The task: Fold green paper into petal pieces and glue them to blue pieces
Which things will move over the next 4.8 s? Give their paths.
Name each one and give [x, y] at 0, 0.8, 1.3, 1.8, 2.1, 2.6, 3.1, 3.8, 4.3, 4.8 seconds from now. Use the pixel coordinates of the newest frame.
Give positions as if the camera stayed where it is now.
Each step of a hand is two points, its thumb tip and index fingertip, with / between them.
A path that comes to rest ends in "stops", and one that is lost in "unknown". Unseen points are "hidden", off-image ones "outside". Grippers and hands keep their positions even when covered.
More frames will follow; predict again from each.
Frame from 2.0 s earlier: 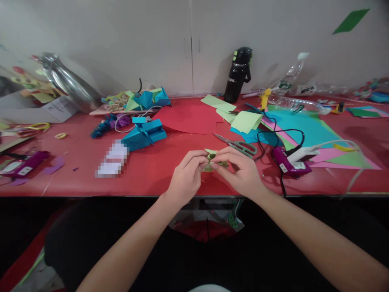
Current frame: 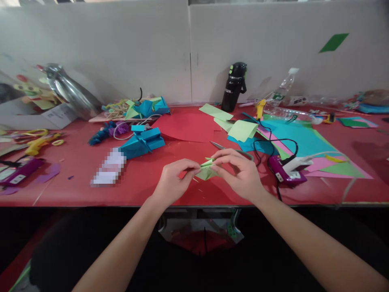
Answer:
light green folded paper piece: [207, 169] [213, 182] [211, 184] [212, 184] [213, 181] [216, 179] [211, 176] [209, 182] [209, 183] [210, 179]
left hand: [198, 169]/[201, 170] [206, 175]/[204, 172] [207, 176]/[204, 175] [205, 178]/[204, 179] [200, 181]/[202, 182] [200, 185]/[204, 179] [200, 172]/[201, 168] [205, 175]/[207, 172] [204, 176]/[205, 176] [202, 170]/[204, 174]
right hand: [215, 167]/[213, 166] [212, 171]/[210, 172] [209, 173]/[208, 176] [211, 171]/[211, 175] [213, 169]/[213, 173] [215, 167]/[216, 171] [217, 162]/[214, 169] [211, 170]/[211, 173] [212, 168]/[212, 172] [213, 164]/[212, 169]

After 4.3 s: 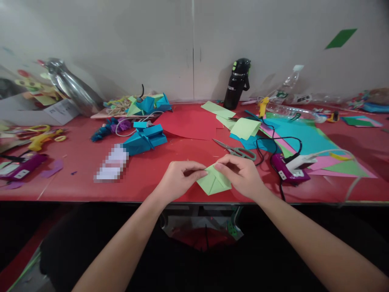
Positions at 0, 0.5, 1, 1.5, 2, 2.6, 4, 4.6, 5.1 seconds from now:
light green folded paper piece: [213, 180] [213, 175] [212, 177] [209, 182] [206, 154] [205, 155] [209, 164] [208, 165] [209, 154]
left hand: [208, 173]/[208, 173] [205, 167]/[207, 171] [203, 166]/[204, 171] [209, 175]/[207, 174] [199, 156]/[198, 154] [196, 162]/[199, 158] [202, 169]/[205, 164] [204, 171]/[208, 165] [204, 175]/[210, 159]
right hand: [216, 165]/[216, 169] [217, 161]/[216, 166] [215, 161]/[215, 168] [206, 170]/[209, 168] [217, 155]/[217, 154] [220, 158]/[213, 153] [215, 165]/[215, 162] [214, 167]/[214, 164] [222, 154]/[222, 162]

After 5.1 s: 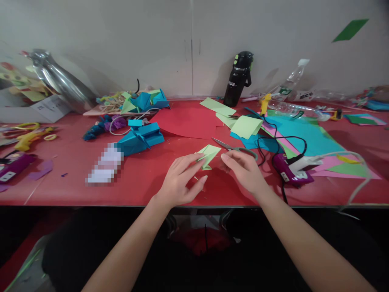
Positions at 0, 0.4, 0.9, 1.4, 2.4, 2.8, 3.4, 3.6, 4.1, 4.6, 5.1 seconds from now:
light green folded paper piece: [208, 156] [211, 155] [213, 161] [204, 169] [205, 171] [205, 171] [207, 175] [207, 177] stops
left hand: [202, 178]/[209, 161] [203, 184]/[214, 166] [202, 185]/[215, 170] [198, 172]/[201, 166] [201, 172]/[203, 168] [202, 170]/[204, 166] [204, 174]/[206, 169] [204, 174]/[207, 168] [208, 174]/[208, 170] stops
right hand: [222, 155]/[222, 164] [222, 156]/[220, 159] [221, 158]/[222, 161] [218, 164]/[215, 162] [215, 168]/[213, 169] [215, 169]/[212, 170] [217, 168]/[213, 170] [215, 171]/[211, 172] [214, 172]/[211, 171] [214, 171]/[213, 169] [216, 169]/[213, 168]

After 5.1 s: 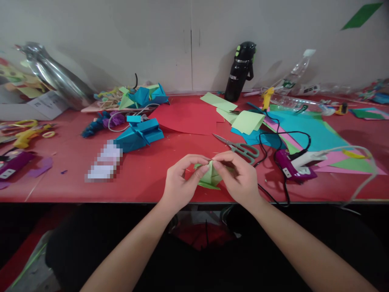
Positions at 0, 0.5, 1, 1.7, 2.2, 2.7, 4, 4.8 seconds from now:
light green folded paper piece: [210, 174] [209, 176] [208, 172] [205, 168] [203, 163] [206, 165] [211, 161] [210, 161]
left hand: [207, 168]/[209, 165] [207, 167]/[209, 167] [208, 170]/[210, 165] [191, 160]/[199, 156] [197, 167]/[204, 154] [196, 171]/[206, 149] [197, 165]/[206, 158] [202, 162]/[206, 160]
right hand: [217, 165]/[213, 164] [213, 166]/[211, 164] [213, 165]/[212, 166] [218, 160]/[218, 160] [219, 154]/[216, 152] [203, 172]/[213, 177] [216, 154]/[217, 164] [211, 162]/[207, 158]

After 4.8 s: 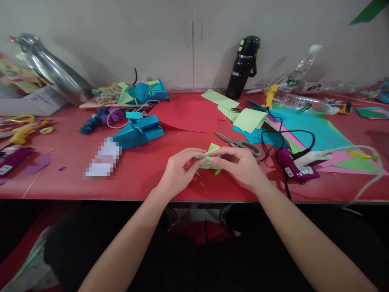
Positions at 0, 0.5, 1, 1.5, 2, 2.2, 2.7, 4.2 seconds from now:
left hand: [203, 161]/[207, 158] [201, 160]/[202, 160] [198, 158]/[202, 158] [194, 157]/[203, 158] [200, 158]/[207, 157] [205, 160]/[210, 159] stops
right hand: [212, 161]/[208, 156] [215, 155]/[210, 156] [215, 155]/[211, 157] [224, 165]/[214, 158] [221, 158]/[220, 158] [219, 159]/[218, 157] [220, 158]/[218, 158] [219, 161]/[215, 161]

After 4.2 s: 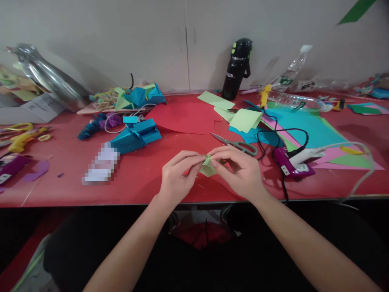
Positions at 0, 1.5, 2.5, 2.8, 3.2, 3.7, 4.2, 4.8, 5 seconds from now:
light green folded paper piece: [208, 165] [208, 166] [210, 159] [211, 157] [208, 160] [202, 169] [207, 174] [199, 156] [202, 156]
left hand: [200, 162]/[207, 161] [202, 164]/[201, 166] [201, 158]/[199, 162] [201, 160]/[197, 168] [200, 164]/[195, 169] [201, 161]/[200, 161] [206, 177]/[206, 175] [195, 153]/[199, 155] [197, 154]/[201, 155]
right hand: [214, 163]/[211, 163] [213, 158]/[212, 159] [218, 151]/[220, 153] [222, 150]/[222, 151] [219, 151]/[219, 152] [209, 162]/[210, 162] [212, 164]/[207, 168] [212, 159]/[208, 154] [209, 163]/[208, 167]

